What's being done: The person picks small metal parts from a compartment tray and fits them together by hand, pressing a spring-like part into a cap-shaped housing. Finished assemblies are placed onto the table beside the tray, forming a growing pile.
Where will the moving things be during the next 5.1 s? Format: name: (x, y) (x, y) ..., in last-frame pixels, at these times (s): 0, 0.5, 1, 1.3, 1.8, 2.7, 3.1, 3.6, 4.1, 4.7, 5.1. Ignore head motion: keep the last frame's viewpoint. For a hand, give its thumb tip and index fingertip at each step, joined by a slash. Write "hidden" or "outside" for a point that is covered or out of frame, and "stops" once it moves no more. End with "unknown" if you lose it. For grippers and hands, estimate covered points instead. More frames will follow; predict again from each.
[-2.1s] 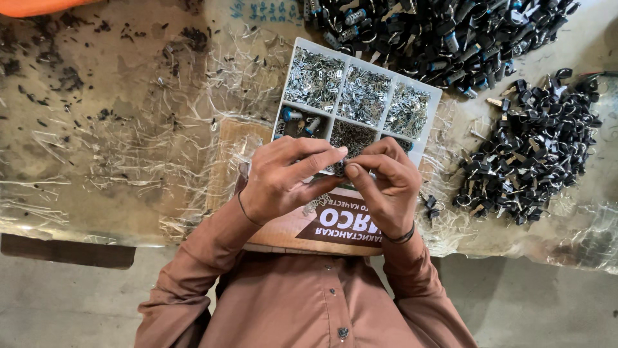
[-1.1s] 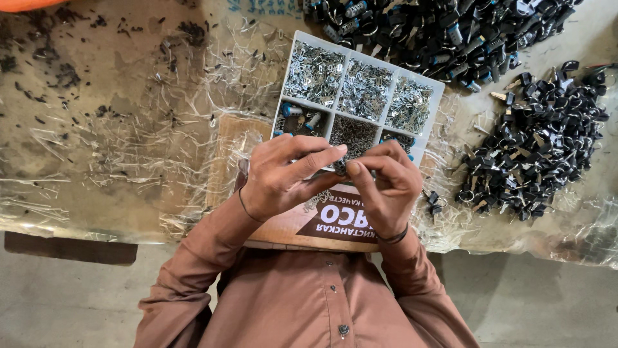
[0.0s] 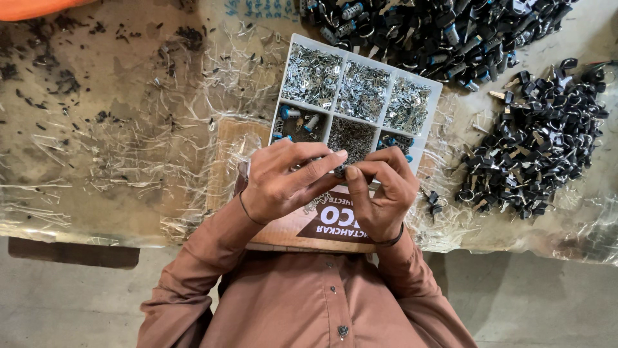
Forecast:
grey lock cylinder with blue cap: (340, 171) (339, 170) (340, 170) (341, 171) (339, 171) (338, 169) (340, 175) (331, 155) (330, 155) (331, 158) (337, 163)
left hand: (340, 180)/(343, 154) (339, 182)/(342, 153) (337, 183)/(343, 153) (339, 182)/(343, 154) (337, 181)/(344, 154) (336, 180)/(343, 151) (339, 186)/(348, 160) (336, 167)/(339, 132) (337, 164)/(334, 138) (337, 166)/(336, 139) (340, 174)/(335, 145)
right hand: (350, 166)/(355, 167) (351, 168)/(350, 169) (350, 173)/(350, 168) (352, 169)/(353, 168) (351, 172)/(353, 168) (348, 173)/(350, 164) (348, 180)/(349, 176) (353, 138)/(363, 135) (356, 134)/(366, 132) (359, 155)/(363, 150) (351, 156)/(346, 157)

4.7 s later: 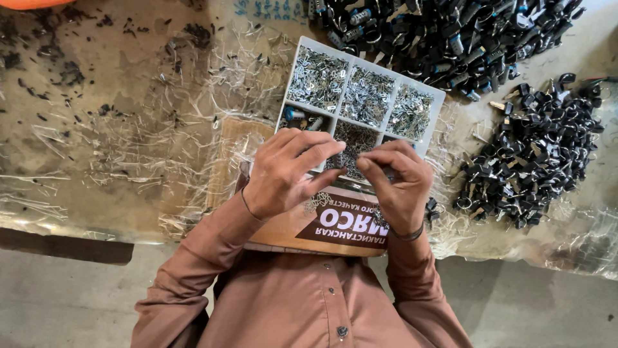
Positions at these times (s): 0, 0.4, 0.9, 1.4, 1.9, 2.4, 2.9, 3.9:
grey lock cylinder with blue cap: (334, 161) (340, 167) (342, 172) (342, 174) (343, 172) (341, 173) (340, 172) (340, 178)
left hand: (340, 170)/(340, 143) (343, 178)/(340, 149) (342, 183)/(340, 155) (342, 184)/(340, 158) (343, 182)/(343, 157) (342, 182)/(339, 156) (343, 184)/(341, 157) (339, 186)/(345, 164)
right hand: (362, 160)/(365, 154) (354, 161)/(348, 161) (353, 161)/(350, 166) (355, 164)/(351, 167) (358, 166)/(355, 163) (353, 165)/(351, 170) (366, 166)/(365, 163) (364, 177)/(364, 173)

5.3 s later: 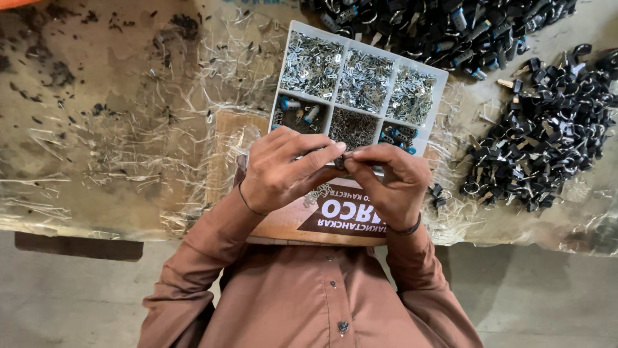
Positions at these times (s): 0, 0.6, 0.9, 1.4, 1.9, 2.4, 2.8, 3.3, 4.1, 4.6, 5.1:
grey lock cylinder with blue cap: (341, 161) (332, 167) (328, 238) (204, 250) (248, 255) (290, 261) (309, 267) (310, 262) (287, 257) (317, 257) (319, 262)
left hand: (338, 172)/(342, 145) (338, 180)/(331, 151) (334, 249)/(334, 233) (230, 261)/(188, 238) (262, 264)/(236, 243) (299, 273)/(285, 247) (314, 278)/(305, 256) (309, 274)/(305, 254) (294, 270)/(284, 244) (319, 271)/(310, 244) (322, 277)/(312, 250)
right hand: (353, 162)/(359, 157) (353, 178)/(364, 156) (326, 247)/(329, 225) (288, 237)/(293, 218) (290, 237)/(304, 199) (325, 242)/(317, 236) (324, 255)/(324, 253) (323, 255)/(317, 237) (323, 255)/(321, 251) (331, 255)/(337, 254) (327, 255)/(333, 256)

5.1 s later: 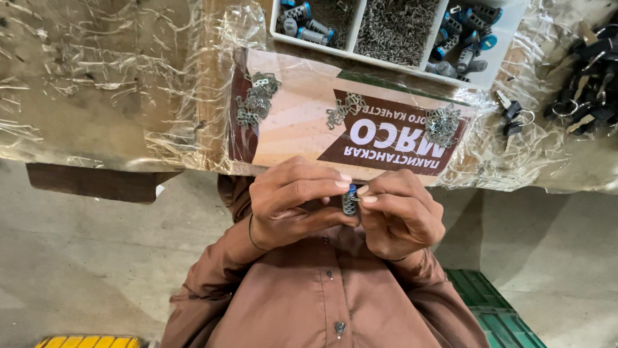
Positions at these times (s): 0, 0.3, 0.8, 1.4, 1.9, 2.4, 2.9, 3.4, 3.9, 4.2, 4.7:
grey lock cylinder with blue cap: (350, 200) (348, 194) (362, 192) (369, 197) (376, 201) (366, 198) (360, 198) (242, 176) (258, 173) (284, 181) (349, 199)
left hand: (353, 220)/(342, 183) (352, 210)/(340, 177) (362, 211)/(359, 176) (368, 217)/(367, 181) (374, 221)/(375, 188) (366, 216)/(361, 184) (356, 211)/(357, 187) (263, 194)/(223, 165) (273, 192)/(240, 162) (298, 194)/(274, 161) (347, 219)/(342, 184)
right hand: (360, 193)/(369, 193) (362, 201)/(364, 181) (373, 179)/(421, 151) (370, 193)/(409, 168) (380, 207)/(385, 203) (377, 196)/(388, 195) (369, 207)/(383, 190) (279, 135)/(298, 79) (292, 170)/(313, 123) (332, 190)/(334, 185) (358, 213)/(364, 205)

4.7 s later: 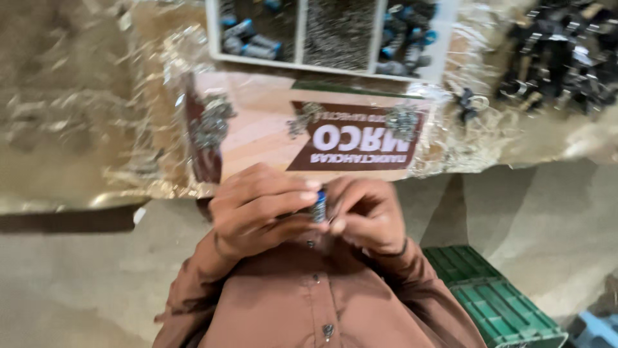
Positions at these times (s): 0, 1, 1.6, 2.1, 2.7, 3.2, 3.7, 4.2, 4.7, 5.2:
grey lock cylinder with blue cap: (319, 206) (337, 207) (337, 203) (335, 202) (352, 207) (349, 210) (338, 218) (331, 207) (334, 208) (326, 207)
left hand: (320, 225)/(309, 193) (334, 219)/(333, 200) (343, 222)/(332, 189) (341, 221)/(331, 189) (352, 224)/(346, 189) (350, 226)/(348, 200) (341, 237)/(334, 206) (336, 228)/(324, 191) (339, 230)/(328, 194) (334, 231)/(318, 193)
right hand: (333, 216)/(337, 207) (348, 217)/(350, 197) (365, 176)/(383, 160) (355, 189)/(358, 179) (357, 221)/(385, 211) (355, 218)/(366, 213) (358, 188)/(370, 181) (360, 175)/(383, 158) (349, 200)/(352, 191) (370, 204)/(385, 198)

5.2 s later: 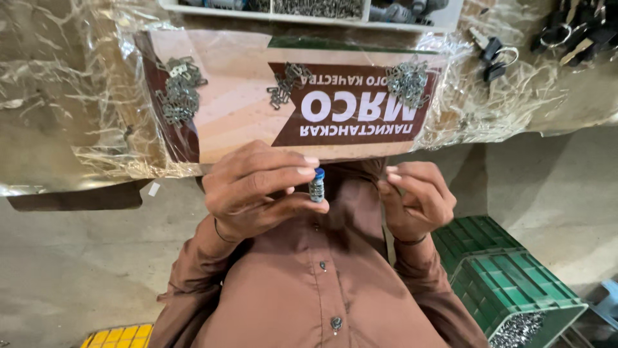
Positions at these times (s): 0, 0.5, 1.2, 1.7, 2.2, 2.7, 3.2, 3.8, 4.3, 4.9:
grey lock cylinder with blue cap: (317, 186) (300, 193) (334, 203) (334, 202) (338, 184) (349, 163) (342, 148) (325, 162) (318, 167) hidden
black-headed keys on a ring: (492, 58) (492, 58) (492, 58) (492, 58) (492, 58) (492, 58) (476, 100) (378, 160) (340, 161) hidden
left hand: (327, 211)/(306, 170) (312, 217)/(289, 180) (336, 220)/(326, 191) (338, 221)/(329, 187) (343, 199)/(333, 173) (335, 169)/(352, 151) (340, 154)/(345, 134) (327, 165)/(326, 150) (319, 174)/(300, 157) (231, 151)/(217, 141)
right hand: (373, 178)/(390, 172) (325, 150)/(327, 137) (359, 201)/(366, 207) (356, 204)/(390, 197) (362, 198)/(391, 155) (387, 167)/(389, 149) (473, 104)/(485, 96) (374, 157)/(392, 148) (341, 162)/(350, 151) outside

